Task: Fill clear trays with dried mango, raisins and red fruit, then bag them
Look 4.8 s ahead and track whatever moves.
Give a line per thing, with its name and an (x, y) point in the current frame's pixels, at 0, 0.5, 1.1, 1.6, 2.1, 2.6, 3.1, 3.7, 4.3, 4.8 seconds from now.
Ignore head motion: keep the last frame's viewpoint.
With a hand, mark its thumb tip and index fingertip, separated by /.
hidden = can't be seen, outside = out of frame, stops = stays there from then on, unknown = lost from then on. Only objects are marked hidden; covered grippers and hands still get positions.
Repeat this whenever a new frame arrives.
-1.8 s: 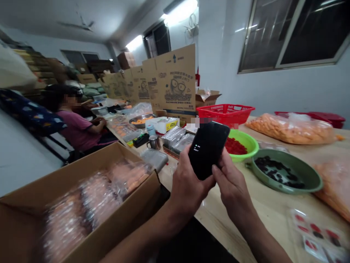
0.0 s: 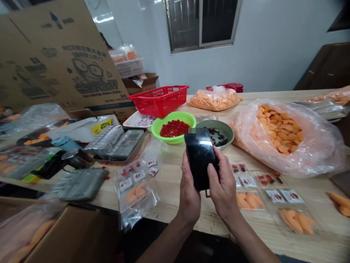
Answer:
black smartphone: (201, 160) (190, 164) (178, 169) (171, 166) (168, 164) (170, 166) (170, 166) (171, 168) (167, 168) (167, 166)
left hand: (181, 164)/(189, 149) (176, 162)/(187, 155) (163, 170)/(171, 158) (157, 168)/(169, 157) (155, 167)/(167, 159) (155, 167)/(168, 157) (156, 168)/(168, 159) (157, 169)/(169, 162) (153, 167)/(167, 161) (154, 170)/(165, 165)
right hand: (210, 166)/(213, 147) (208, 173)/(206, 152) (187, 179)/(177, 160) (194, 187)/(186, 170) (185, 204)/(170, 188) (185, 202)/(171, 185) (185, 201)/(171, 185) (184, 193)/(172, 176) (193, 198)/(185, 183) (178, 213)/(165, 196)

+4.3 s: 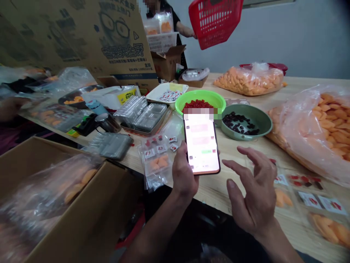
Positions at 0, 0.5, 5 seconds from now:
black smartphone: (201, 143) (202, 141) outside
left hand: (188, 140)/(201, 137) (189, 142)/(199, 141) outside
right hand: (232, 179)/(225, 163) (213, 188)/(202, 170) outside

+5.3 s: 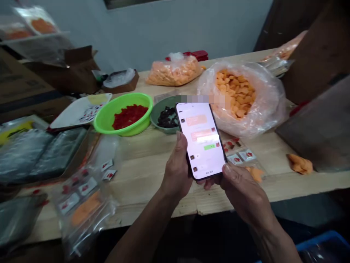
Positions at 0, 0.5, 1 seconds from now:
black smartphone: (201, 140) (151, 150) (126, 159)
left hand: (182, 129)/(211, 127) (127, 143)/(161, 133) (100, 157)/(136, 138)
right hand: (226, 165)/(206, 176) (191, 189)/(184, 172) (160, 227)/(127, 208)

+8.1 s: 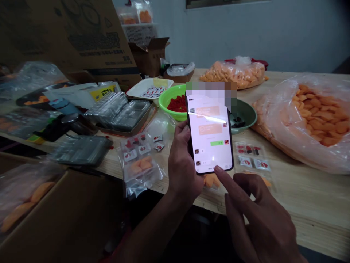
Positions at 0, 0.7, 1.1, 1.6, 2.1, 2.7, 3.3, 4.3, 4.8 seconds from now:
black smartphone: (210, 131) (205, 131) (202, 130) (202, 130) (202, 132) (202, 125) (204, 128) (208, 130) (231, 137)
left hand: (191, 125)/(197, 119) (187, 124)/(194, 120) (185, 124)/(191, 120) (185, 125)/(190, 121) (185, 127)/(190, 122) (186, 121)/(191, 119) (187, 123)/(193, 118) (189, 124)/(195, 120) (219, 124)/(220, 122)
right hand: (232, 202)/(220, 171) (228, 199)/(213, 171) (232, 193)/(226, 164) (226, 194)/(226, 162) (225, 190)/(218, 162) (226, 193)/(214, 164) (224, 194)/(211, 166) (223, 194)/(210, 166) (237, 193)/(231, 169)

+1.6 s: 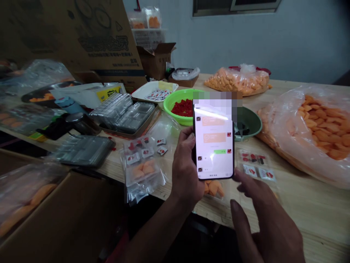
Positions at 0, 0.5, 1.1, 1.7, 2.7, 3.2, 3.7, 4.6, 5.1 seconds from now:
black smartphone: (214, 139) (213, 141) (213, 134) (215, 137) (220, 140) (243, 147) outside outside outside
left hand: (197, 133)/(200, 129) (196, 135)/(201, 130) (197, 129)/(202, 127) (199, 131)/(203, 126) (200, 132)/(205, 128) (232, 134)/(231, 131) (349, 184)/(328, 165) outside outside
right hand: (237, 207)/(238, 173) (235, 203)/(229, 173) (235, 206)/(224, 175) (233, 207)/(221, 176) (231, 206)/(220, 177) (246, 206)/(242, 181) (334, 247)/outside outside outside

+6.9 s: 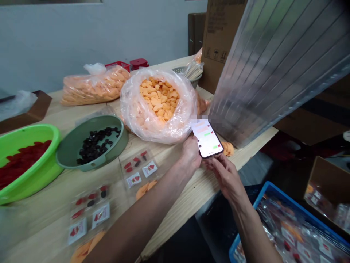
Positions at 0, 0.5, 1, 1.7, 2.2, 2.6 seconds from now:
black smartphone: (207, 138) (211, 141) (213, 138) (207, 130) (204, 133) (208, 134)
left hand: (201, 137)/(205, 134) (202, 138)/(204, 141) (203, 135)/(205, 137) (200, 133)/(201, 133) (197, 131)/(200, 130) (200, 131)/(202, 135)
right hand: (211, 159)/(211, 155) (218, 157)/(218, 162) (220, 166)/(223, 172) (207, 150)/(206, 145) (206, 156)/(204, 152) (210, 155)/(209, 155)

